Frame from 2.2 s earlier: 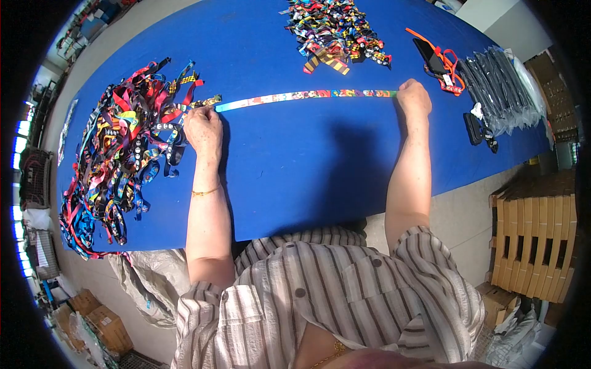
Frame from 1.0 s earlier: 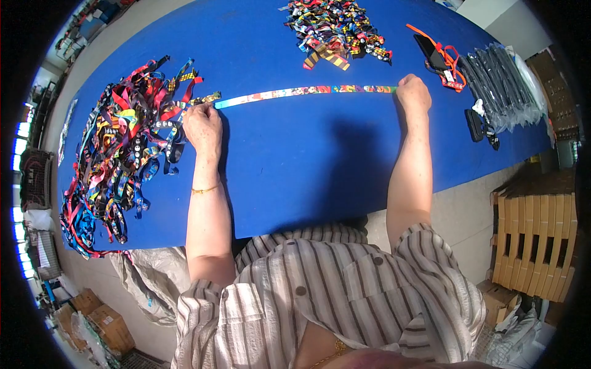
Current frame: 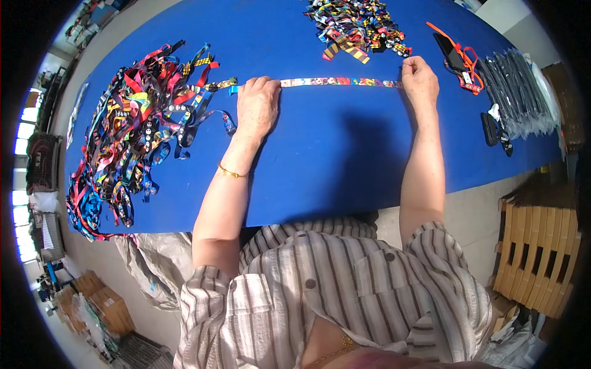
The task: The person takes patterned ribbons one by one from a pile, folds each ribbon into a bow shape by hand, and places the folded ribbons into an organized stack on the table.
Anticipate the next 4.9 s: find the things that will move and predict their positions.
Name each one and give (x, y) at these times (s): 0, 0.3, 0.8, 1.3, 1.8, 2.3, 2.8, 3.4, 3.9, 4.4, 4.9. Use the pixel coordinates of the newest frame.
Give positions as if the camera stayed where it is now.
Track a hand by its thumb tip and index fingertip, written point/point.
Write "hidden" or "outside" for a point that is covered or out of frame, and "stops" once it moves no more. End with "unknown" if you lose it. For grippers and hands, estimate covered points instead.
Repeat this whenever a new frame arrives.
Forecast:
patterned ribbon with blue backing: (325, 81) (324, 81) (329, 82) (309, 94) (321, 81) (323, 78) (313, 75) (309, 85) (307, 87) (313, 98) (321, 91)
left hand: (278, 89)/(277, 82) (276, 87)/(275, 84) (284, 86)/(280, 85) (295, 94)/(301, 102) (296, 92)/(300, 84) (305, 95)/(310, 90) (296, 90)/(300, 90) (302, 93)/(305, 87) (305, 95)/(308, 95) (309, 101)/(308, 102) (313, 112)/(316, 105)
right hand: (408, 65)/(408, 64) (366, 68)/(366, 65) (335, 88)/(332, 77) (315, 92)/(310, 90) (332, 80)/(313, 93) (331, 76)/(305, 81) (323, 78)/(312, 82) (314, 87)/(312, 88) (312, 91)/(314, 89) (309, 89)/(308, 89) (320, 76)/(319, 78)

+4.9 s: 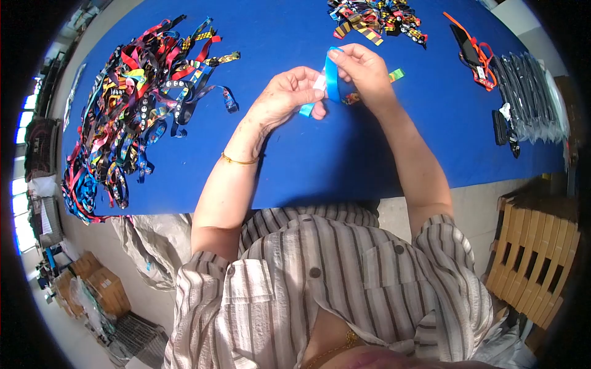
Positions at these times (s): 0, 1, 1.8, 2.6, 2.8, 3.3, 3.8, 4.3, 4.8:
patterned ribbon with blue backing: (331, 69) (312, 68) (281, 62) (279, 61) (276, 65) (290, 67) (290, 69) stops
left hand: (322, 91)/(325, 84) (312, 73)/(315, 81) (259, 51)/(272, 51) (251, 52)/(260, 51) (260, 55)/(269, 55) (282, 63)/(291, 69) stops
right hand: (331, 54)/(330, 56) (317, 63)/(315, 66) (303, 78)/(300, 64) (304, 54)/(304, 49) (306, 54)/(307, 54) (301, 57)/(295, 55) (300, 56)/(295, 53) (295, 68)/(289, 51) (298, 63)/(294, 49)

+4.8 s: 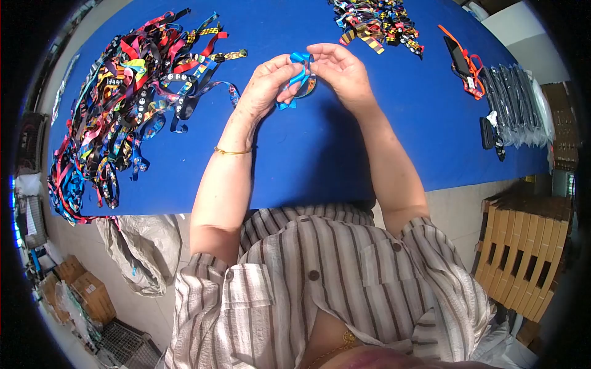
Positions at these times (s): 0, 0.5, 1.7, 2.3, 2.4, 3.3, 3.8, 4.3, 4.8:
patterned ribbon with blue backing: (301, 71) (299, 72) (300, 60) (296, 63) (289, 62) (295, 68) (290, 66) (302, 62) (307, 69)
left hand: (299, 64)/(307, 68) (299, 63)/(307, 69) (273, 46)/(285, 49) (269, 46)/(279, 49) (267, 47)/(278, 50) (285, 53)/(296, 63) (282, 53)/(295, 59) (292, 57)/(296, 64) (301, 67)/(299, 64)
right hand: (312, 64)/(309, 51) (309, 67)/(306, 58) (335, 48)/(333, 45) (327, 53)/(324, 52) (327, 53)/(323, 52) (320, 57)/(314, 57) (320, 57)/(315, 55) (312, 62)/(314, 53) (308, 68)/(313, 59)

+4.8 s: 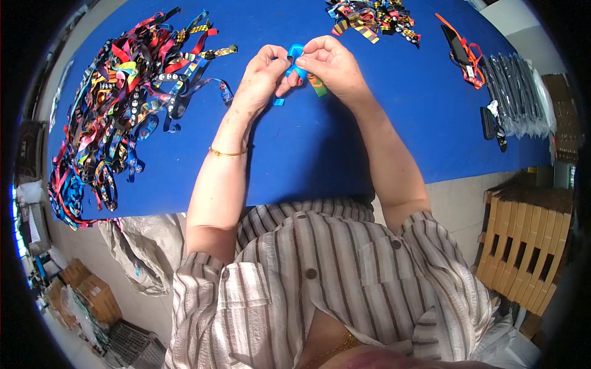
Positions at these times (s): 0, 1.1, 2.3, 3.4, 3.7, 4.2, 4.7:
patterned ribbon with blue backing: (296, 61) (288, 64) (295, 65) (298, 60) (301, 65) (304, 64) (308, 54)
left hand: (290, 60)/(289, 57) (289, 52)/(285, 56) (296, 72)/(282, 67) (290, 64)/(283, 62) (295, 69)/(289, 65) (296, 69)/(291, 65) (299, 65)/(296, 63)
right hand: (298, 61)/(303, 51) (301, 61)/(303, 56) (305, 66)/(298, 54) (300, 63)/(298, 71) (307, 52)/(303, 70) (308, 54)/(307, 62) (320, 41)/(320, 46)

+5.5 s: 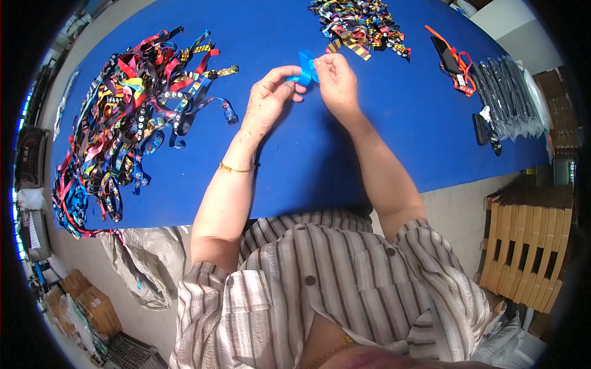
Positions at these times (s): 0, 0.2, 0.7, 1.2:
patterned ribbon with blue backing: (306, 72) (304, 76) (296, 84) (297, 85)
left hand: (293, 83)/(301, 70) (287, 84)/(297, 70) (296, 82)/(291, 69) (292, 81)/(284, 69)
right hand: (316, 61)/(317, 62) (314, 62)/(315, 63) (302, 70)/(302, 71) (307, 68)/(303, 69)

